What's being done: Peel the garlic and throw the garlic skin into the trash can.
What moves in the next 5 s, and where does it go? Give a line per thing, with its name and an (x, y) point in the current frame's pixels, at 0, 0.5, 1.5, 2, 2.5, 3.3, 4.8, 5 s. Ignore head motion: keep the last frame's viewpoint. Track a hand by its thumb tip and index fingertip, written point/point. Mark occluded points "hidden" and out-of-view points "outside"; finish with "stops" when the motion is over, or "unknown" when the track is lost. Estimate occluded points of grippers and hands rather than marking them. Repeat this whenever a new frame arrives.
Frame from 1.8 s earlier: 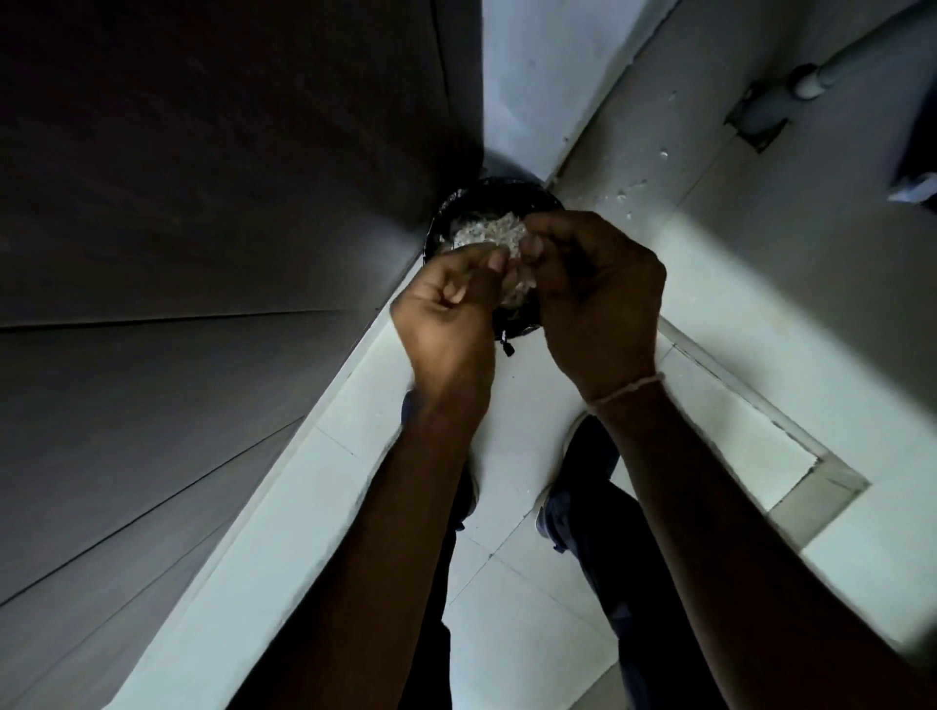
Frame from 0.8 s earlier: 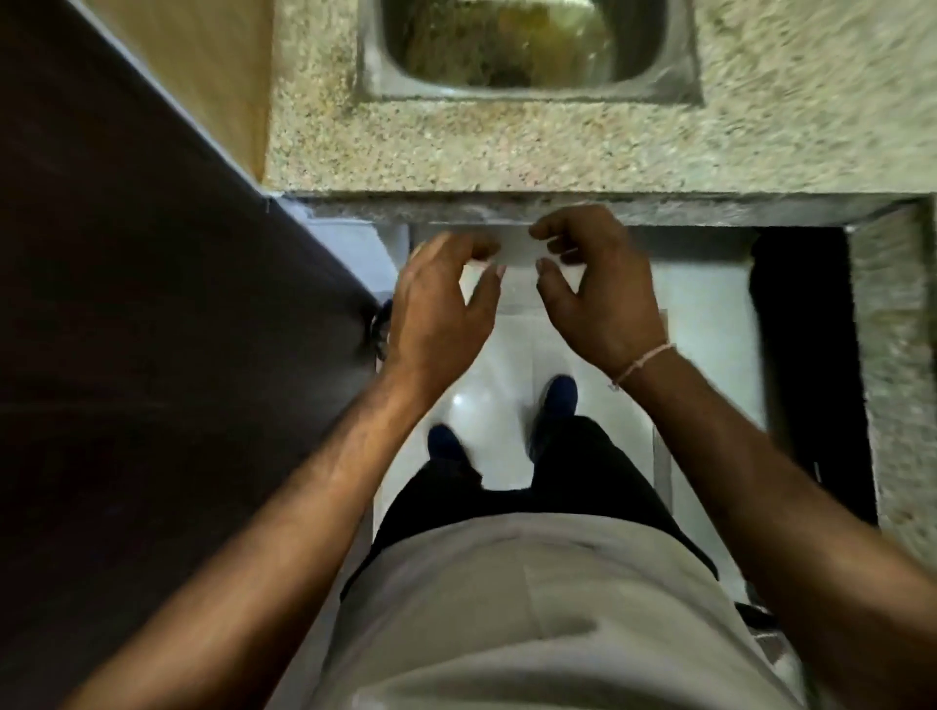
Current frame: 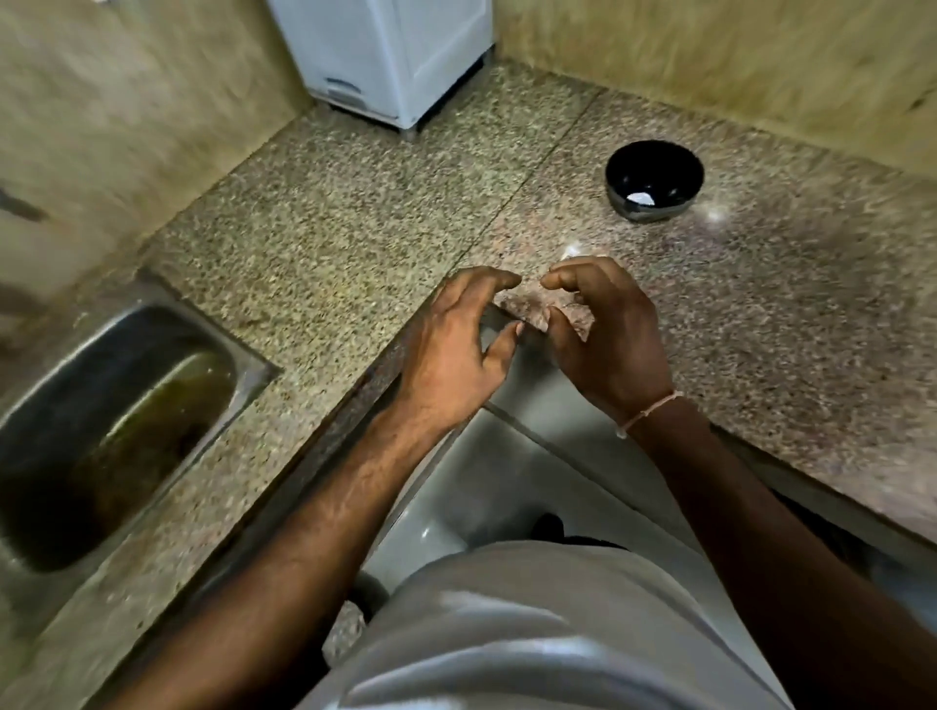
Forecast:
garlic bulb remnant with stem: (571, 250) (571, 250) (571, 250) (571, 250) (581, 247) (676, 102) outside outside
small garlic clove: (600, 256) (600, 256) (633, 202) (650, 174) (638, 177) stops
left hand: (515, 323)/(518, 281) (602, 240)/(612, 208) (610, 240)/(608, 249) (643, 168)/(651, 160) (575, 231)/(577, 228) (671, 93)/(671, 93) outside outside
right hand: (565, 307)/(560, 281) (651, 255)/(656, 229) (646, 238)/(651, 223) (674, 177)/(678, 165) (608, 237)/(611, 228) (683, 105)/(691, 87) outside outside

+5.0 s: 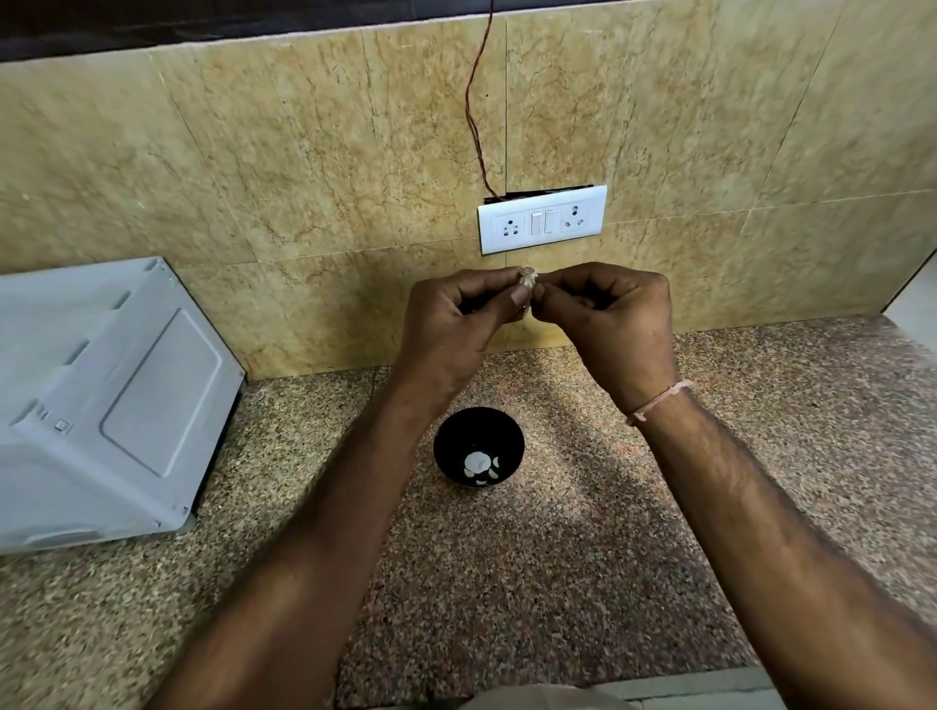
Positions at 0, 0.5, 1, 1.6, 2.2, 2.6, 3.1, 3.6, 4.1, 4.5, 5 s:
garlic bulb remnant with stem: (527, 281) (525, 290) (529, 284) (523, 285) (533, 316) (530, 336) (520, 372) (515, 375) (506, 380) (474, 477) (450, 562)
small garlic clove: hidden hidden hidden hidden hidden hidden hidden hidden (518, 374) (489, 463) (482, 554)
left hand: (518, 297)/(515, 277) (520, 305)/(514, 288) (523, 298)/(516, 282) (513, 303)/(511, 283) (522, 339)/(520, 311) (520, 355)/(519, 331) (513, 387)/(510, 370) (510, 386)/(506, 377) (493, 383)/(493, 376) (460, 477)/(466, 476) (449, 554)/(447, 558)
right hand: (537, 287)/(542, 286) (537, 295)/(539, 297) (541, 293)/(541, 290) (537, 296)/(538, 294) (548, 329)/(548, 321) (542, 348)/(545, 346) (534, 381)/(535, 369) (526, 381)/(528, 376) (521, 376)/(525, 379) (492, 472)/(501, 473) (488, 560)/(487, 554)

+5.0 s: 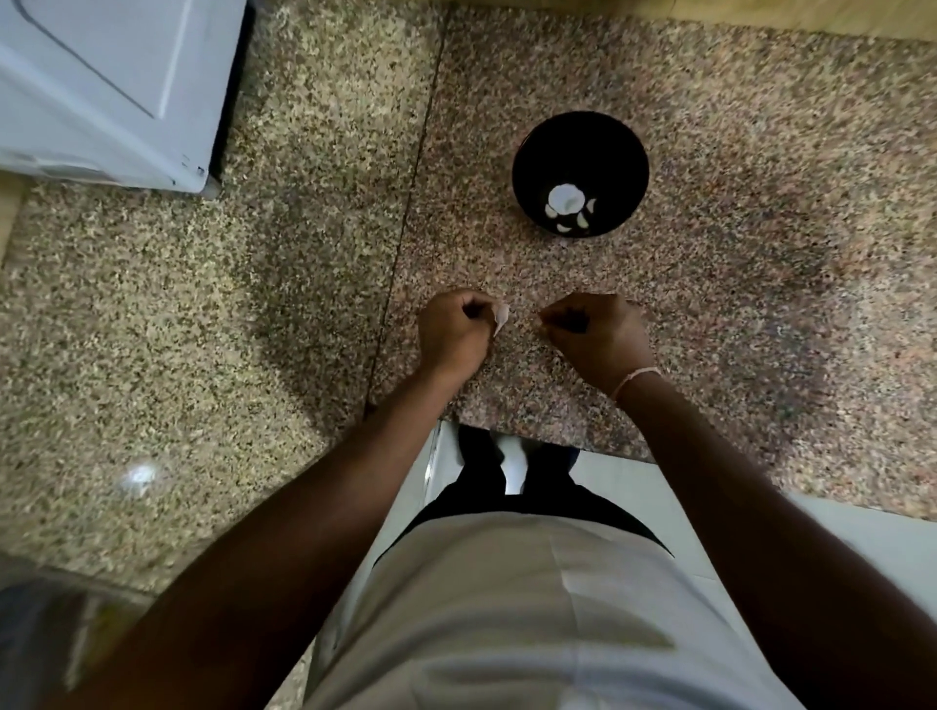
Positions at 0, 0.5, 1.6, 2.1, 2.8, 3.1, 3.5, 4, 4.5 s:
small garlic clove: (542, 318) (548, 330) (552, 337) (548, 339) (560, 334) (566, 331) (574, 328) stops
left hand: (502, 306)/(499, 309) (504, 325)/(501, 324) (541, 346)/(547, 356) (546, 342)/(542, 357) (543, 350)/(534, 349) (538, 351)/(545, 347) (568, 335)/(568, 331) stops
right hand: (547, 326)/(548, 319) (566, 327)/(551, 323) (574, 331)/(558, 339) (562, 337)/(556, 343) (546, 347)/(558, 349) (578, 348)/(578, 353) (582, 328)/(580, 327) (582, 325)/(579, 330) (578, 322)/(575, 333)

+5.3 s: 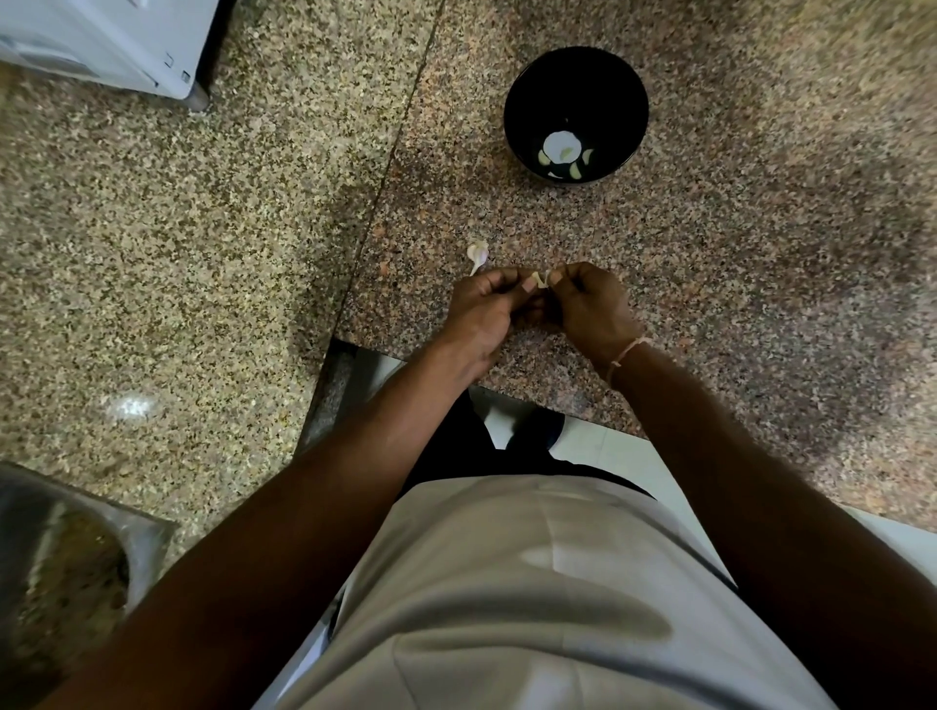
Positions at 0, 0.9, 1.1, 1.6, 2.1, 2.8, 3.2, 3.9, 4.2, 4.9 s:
small garlic clove: (539, 280) (535, 278) (539, 281) (539, 278) (539, 278) (544, 277) (542, 273) (525, 274) (530, 277) (527, 249)
left hand: (531, 291)/(538, 285) (529, 288)/(533, 281) (532, 288)/(533, 283) (531, 281)/(535, 276) (529, 284)/(537, 277) (543, 295)/(540, 281) (527, 288)/(534, 279) (512, 279)/(522, 289) (517, 279)/(527, 292) (490, 292)/(496, 296)
right hand: (553, 275)/(546, 289) (551, 286)/(549, 284) (552, 287)/(549, 289) (553, 282)/(549, 289) (553, 285)/(550, 287) (557, 285)/(558, 283) (558, 281)/(560, 282) (565, 282)/(558, 285) (545, 280)/(540, 265) (556, 250)/(546, 240)

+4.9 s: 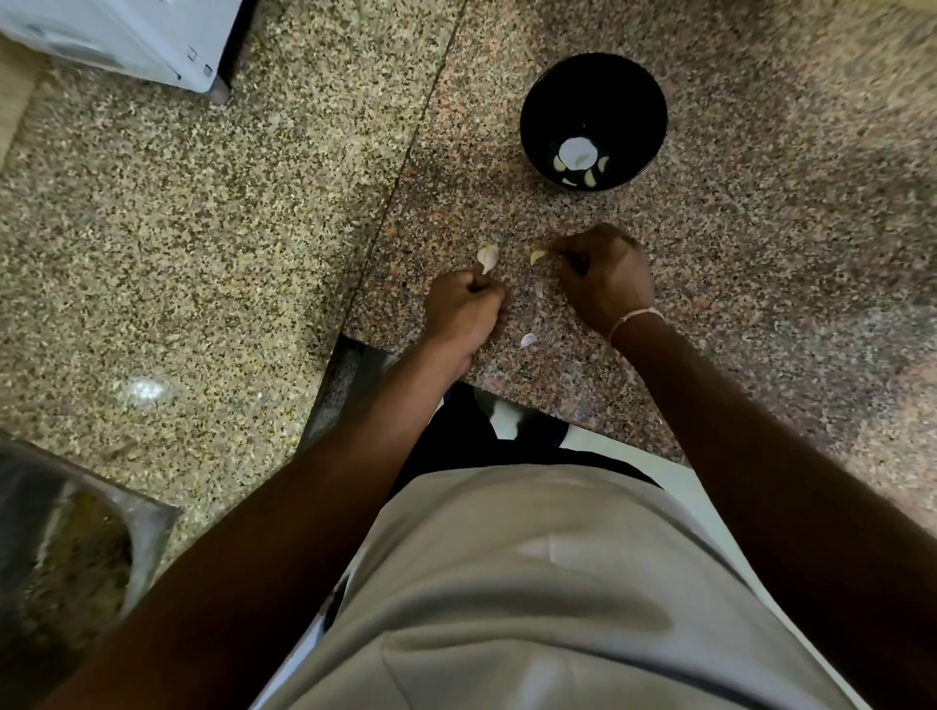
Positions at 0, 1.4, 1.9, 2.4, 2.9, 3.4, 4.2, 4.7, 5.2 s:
papery garlic skin: (529, 341) hidden (533, 308) (570, 287) (620, 278) (603, 281) (389, 444) outside outside
left hand: (498, 296)/(504, 300) (524, 314)/(538, 303) (502, 319)/(510, 307) (534, 330)/(532, 315) (554, 303)/(558, 306) (553, 264)/(553, 274) (369, 501)/(371, 514) outside outside
right hand: (566, 257)/(557, 246) (574, 299)/(562, 280) (546, 306)/(539, 310) (584, 287)/(581, 287) (620, 293)/(627, 291) (599, 294)/(615, 296) (394, 462)/(389, 454) outside outside

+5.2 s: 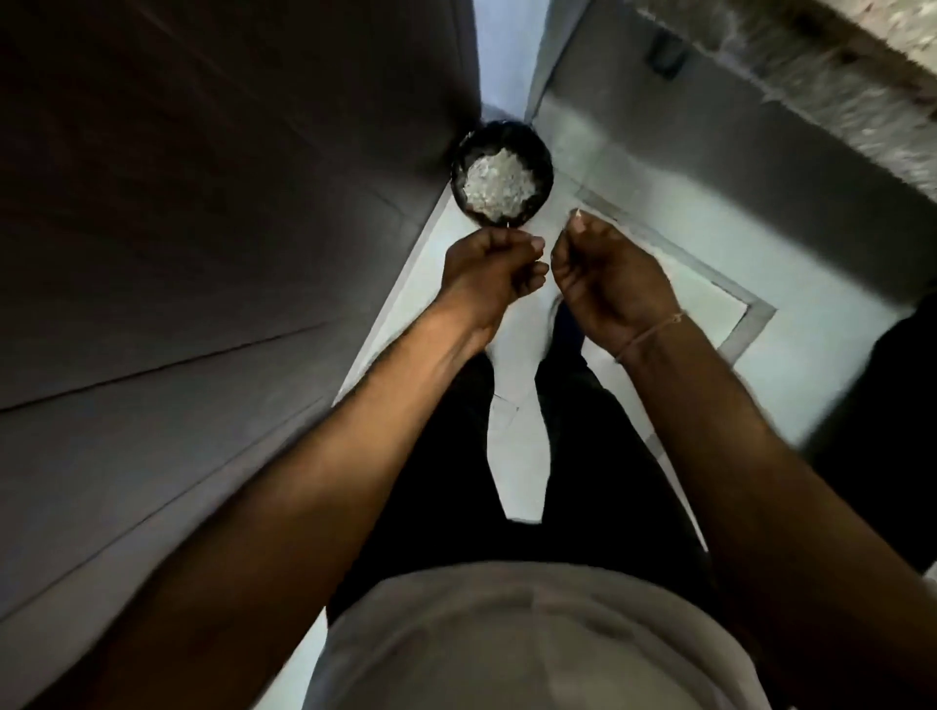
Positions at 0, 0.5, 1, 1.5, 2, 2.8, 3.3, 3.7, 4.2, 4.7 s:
papery garlic skin: (575, 214) (518, 196) (510, 176) hidden hidden hidden hidden hidden hidden hidden
left hand: (533, 255)/(527, 251) (496, 222)/(494, 217) (486, 187)/(487, 179) (486, 179)/(491, 173) (492, 189)/(495, 178) (492, 179)/(496, 187) (503, 151)/(505, 133) (621, 84)/outside outside outside
right hand: (563, 231)/(569, 224) (516, 208)/(515, 201) (513, 182)/(504, 174) (510, 173)/(508, 161) (504, 172)/(495, 170) (510, 154)/(504, 157) (542, 148)/(521, 116) (697, 74)/outside outside outside

